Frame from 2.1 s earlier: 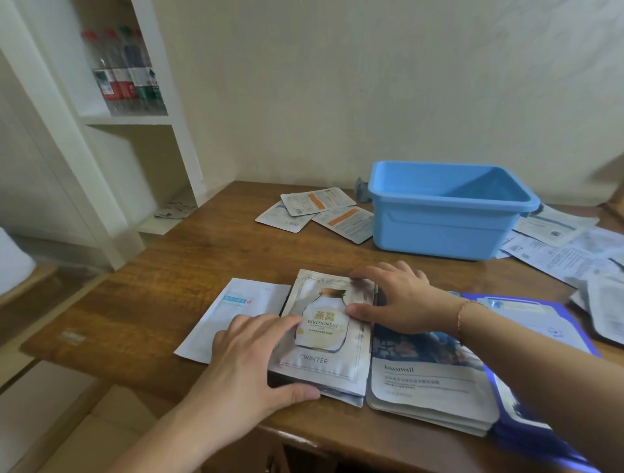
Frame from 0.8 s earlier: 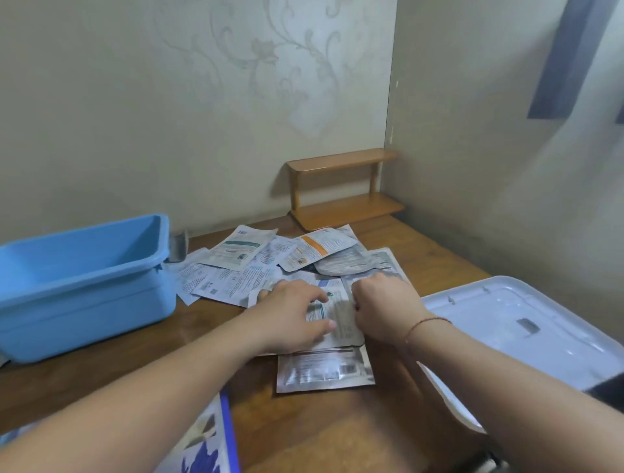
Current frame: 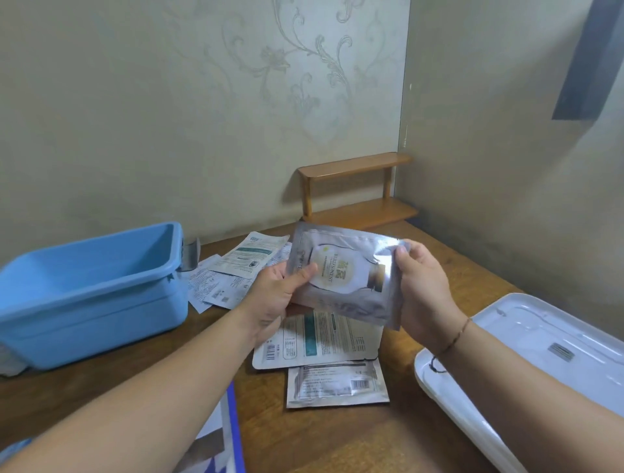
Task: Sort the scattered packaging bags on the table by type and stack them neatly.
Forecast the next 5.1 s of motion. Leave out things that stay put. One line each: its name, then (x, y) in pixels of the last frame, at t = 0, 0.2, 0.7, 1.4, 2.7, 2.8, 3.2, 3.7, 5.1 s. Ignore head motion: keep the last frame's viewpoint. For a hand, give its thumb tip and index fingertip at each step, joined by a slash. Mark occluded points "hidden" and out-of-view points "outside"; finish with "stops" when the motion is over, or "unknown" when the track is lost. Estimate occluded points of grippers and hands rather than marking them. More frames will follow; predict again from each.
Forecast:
silver bird's nest mask packet: (345, 272) (333, 280) (310, 311) outside outside outside stops
green illustrated mask packet: (318, 337) (318, 337) (318, 337) (318, 337) (318, 337) (318, 337) (318, 337) (337, 330) (259, 336)
left hand: (319, 268)/(323, 268) (309, 270)/(311, 267) (300, 301)/(310, 292) (32, 368)/(40, 328) outside outside (235, 331)/(235, 311) (321, 356)/(328, 309) (199, 292)/(197, 279)
right hand: (395, 248)/(385, 248) (370, 265)/(373, 265) (320, 253)/(316, 248) (29, 470)/(68, 372) outside outside (288, 327)/(291, 298) (365, 308)/(358, 305) (279, 380)/(274, 341)

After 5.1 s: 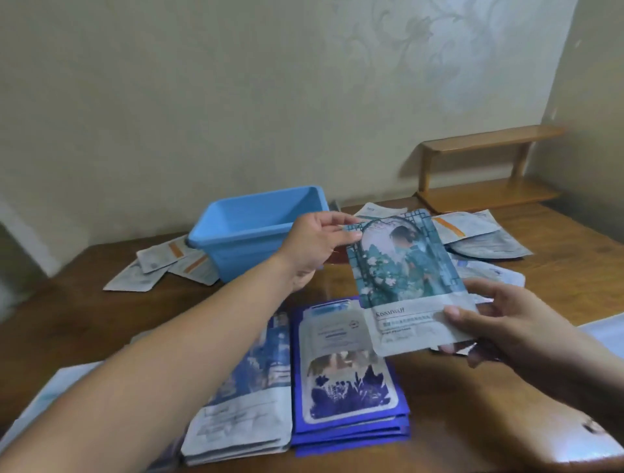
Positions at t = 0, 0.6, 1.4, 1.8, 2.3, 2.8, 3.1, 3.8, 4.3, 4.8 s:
green illustrated mask packet: (408, 283) (232, 359) (248, 379) (263, 361) stops
silver bird's nest mask packet: (492, 245) (492, 245) (492, 245) (492, 245) (483, 244) (500, 252) (510, 249) (494, 239) (472, 273) (185, 357)
left hand: (359, 239)/(360, 228) (215, 309)/(219, 303) (238, 312)/(240, 310) (365, 278)/(364, 275) (468, 266)/(464, 248) (492, 266)/(491, 246) (491, 261)/(499, 258) (458, 244)/(469, 244) (435, 243)/(430, 232) (221, 288)/(225, 275)
right hand: (442, 313)/(429, 286) (259, 395)/(251, 383) (252, 438)/(245, 408) (432, 289)/(426, 275) (508, 258)/(504, 259) (531, 292)/(533, 282) (517, 284)/(530, 287) (536, 243)/(519, 245) (477, 306)/(457, 280) (252, 395)/(237, 346)

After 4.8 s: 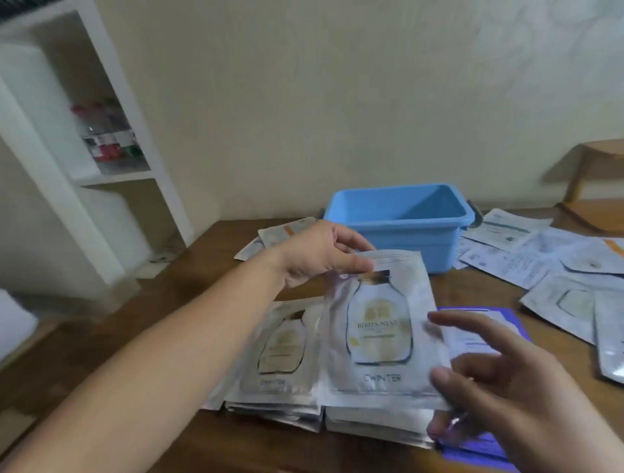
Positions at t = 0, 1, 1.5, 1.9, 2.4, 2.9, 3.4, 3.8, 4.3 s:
silver bird's nest mask packet: (380, 329) (261, 346) (273, 346) (367, 303) stops
silver bird's nest mask packet: (564, 304) (564, 304) (564, 304) (564, 304) (564, 306) (540, 297) (526, 274) (536, 300) (355, 304)
left hand: (368, 272)/(372, 260) (290, 284)/(275, 299) (284, 296)/(279, 304) (423, 284)/(413, 278) (552, 300)/(534, 280) (494, 278)/(514, 274) (489, 274)/(504, 261) (517, 285)/(527, 287) (322, 279)/(322, 299)
right hand: (430, 381)/(421, 330) (277, 373)/(292, 334) (294, 405)/(311, 374) (438, 343)/(435, 315) outside outside (596, 286)/(561, 331) (589, 305)/(571, 282) (388, 287)/(378, 270)

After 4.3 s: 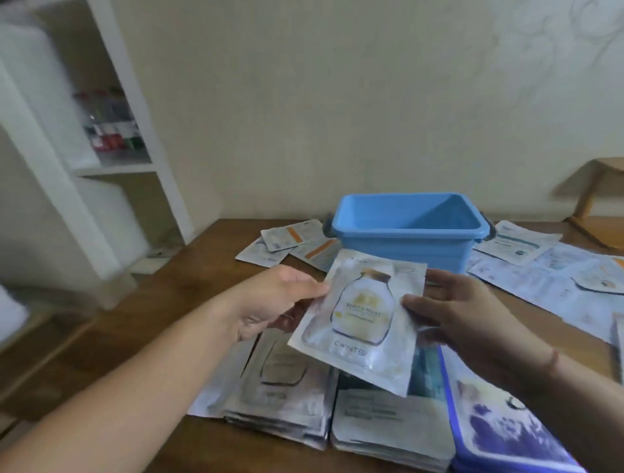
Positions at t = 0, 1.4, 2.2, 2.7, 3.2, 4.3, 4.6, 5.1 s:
silver bird's nest mask packet: (363, 314) (299, 355) (294, 357) (296, 316) (296, 316) (296, 316) (296, 316) hidden
silver bird's nest mask packet: outside outside outside outside outside outside (545, 339) (294, 335)
left hand: (332, 288)/(332, 309) (271, 322)/(244, 355) (271, 326)/(241, 359) (491, 330)/(477, 320) outside outside (511, 257)/(515, 250) (303, 275)/(302, 277)
right hand: (403, 300)/(392, 281) (302, 369)/(325, 353) (303, 371)/(318, 336) (600, 374)/(609, 350) outside outside outside (286, 427)/(287, 385)

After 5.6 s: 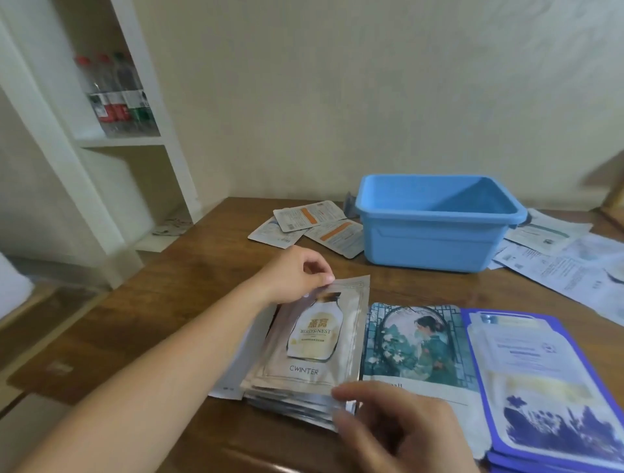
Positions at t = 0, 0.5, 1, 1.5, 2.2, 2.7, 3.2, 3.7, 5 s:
silver bird's nest mask packet: (314, 334) (308, 342) (310, 346) (323, 296) stops
blue illustrated mask packet: outside outside outside outside outside outside outside (579, 320) (421, 365)
left hand: (334, 276)/(334, 279) (368, 295)/(354, 297) (374, 290)/(362, 289) (567, 317)/(552, 294) outside outside outside (583, 272)/(576, 286) (460, 462)/(435, 393)
right hand: (331, 420)/(329, 403) (330, 390)/(324, 369) (337, 399)/(335, 368) outside outside unknown

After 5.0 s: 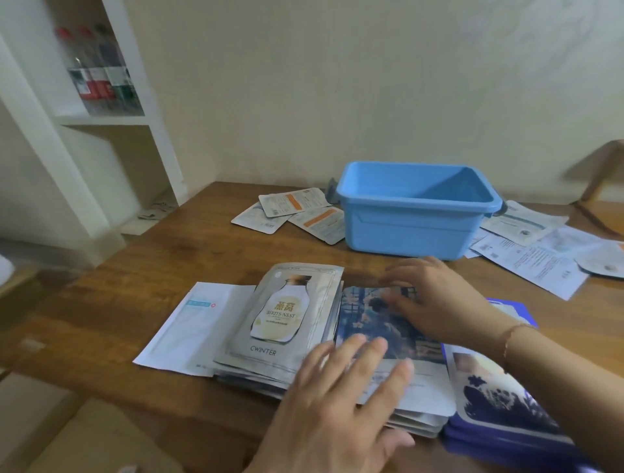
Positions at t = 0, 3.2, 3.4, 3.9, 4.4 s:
white packet with teal label: (531, 265) hidden outside (621, 389) (291, 287)

